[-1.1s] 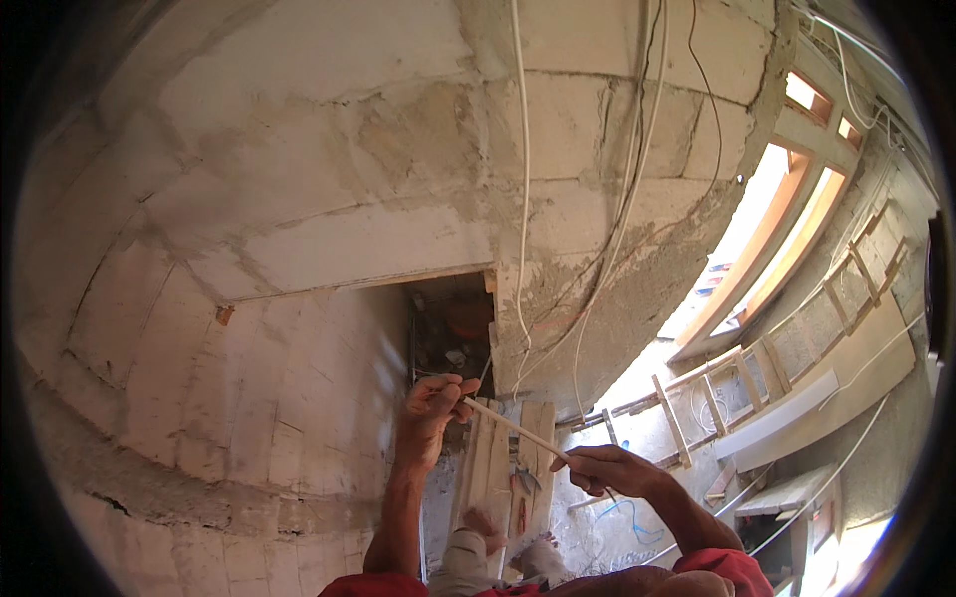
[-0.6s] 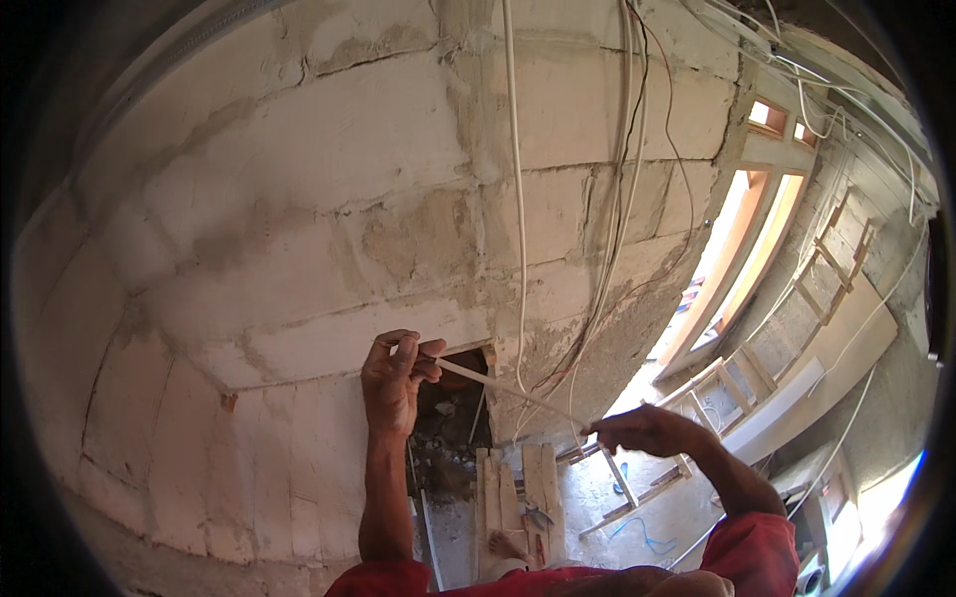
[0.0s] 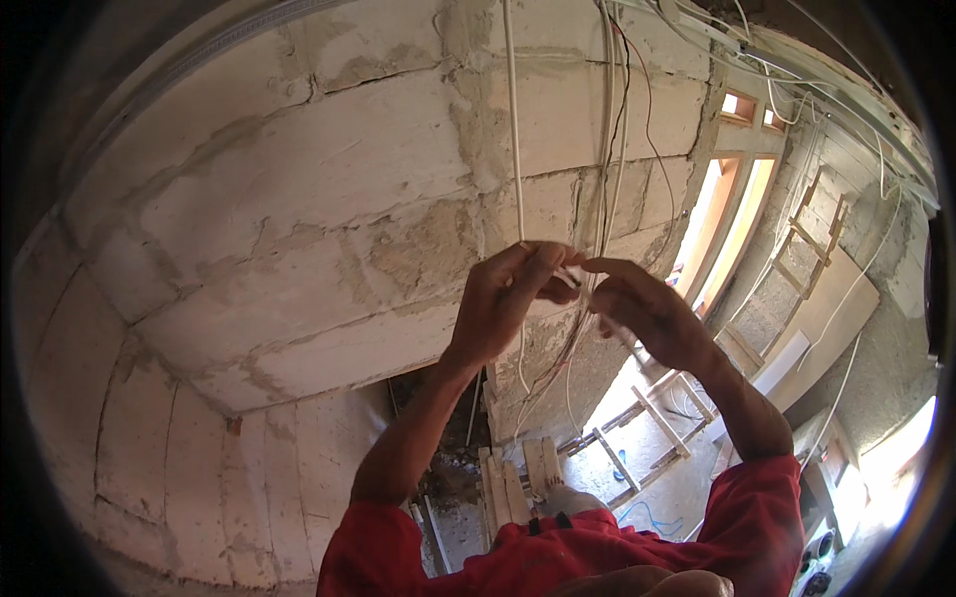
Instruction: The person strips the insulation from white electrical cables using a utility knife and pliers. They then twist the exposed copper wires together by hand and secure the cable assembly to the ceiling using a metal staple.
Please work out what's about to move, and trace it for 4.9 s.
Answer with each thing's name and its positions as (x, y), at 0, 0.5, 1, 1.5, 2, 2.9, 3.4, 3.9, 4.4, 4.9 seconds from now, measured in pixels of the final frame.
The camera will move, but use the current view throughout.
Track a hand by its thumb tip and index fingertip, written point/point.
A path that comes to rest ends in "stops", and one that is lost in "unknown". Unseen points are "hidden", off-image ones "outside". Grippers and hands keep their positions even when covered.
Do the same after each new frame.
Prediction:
short white cable piece: (615, 327) (612, 221) (650, 91) (676, 60) (693, 39) (682, 42) (676, 26) (681, 42) hidden hidden
left hand: (550, 249)/(568, 255) (576, 209)/(578, 205) (643, 73)/(631, 78) outside outside outside outside outside outside outside
right hand: (602, 308)/(586, 268) (630, 228)/(613, 208) (663, 99)/(647, 82) outside outside outside outside outside outside outside

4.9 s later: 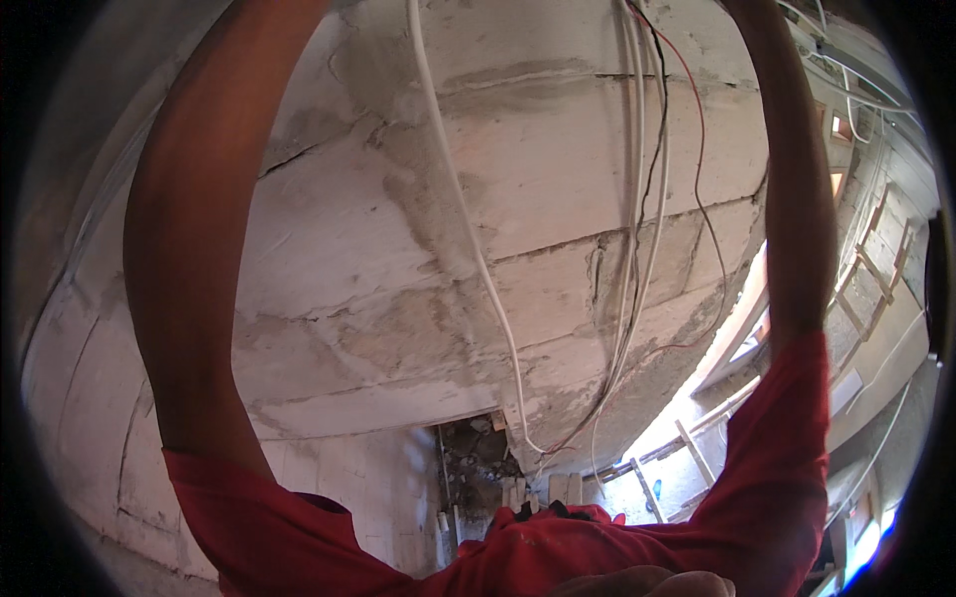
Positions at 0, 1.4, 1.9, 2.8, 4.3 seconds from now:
long white cable: (638, 194) (596, 213) (588, 228) (611, 225) (606, 273)
right hand: outside (599, 56)/(608, 60) (594, 75)/(610, 82) (620, 88)/(627, 115) (617, 136)/(632, 122)

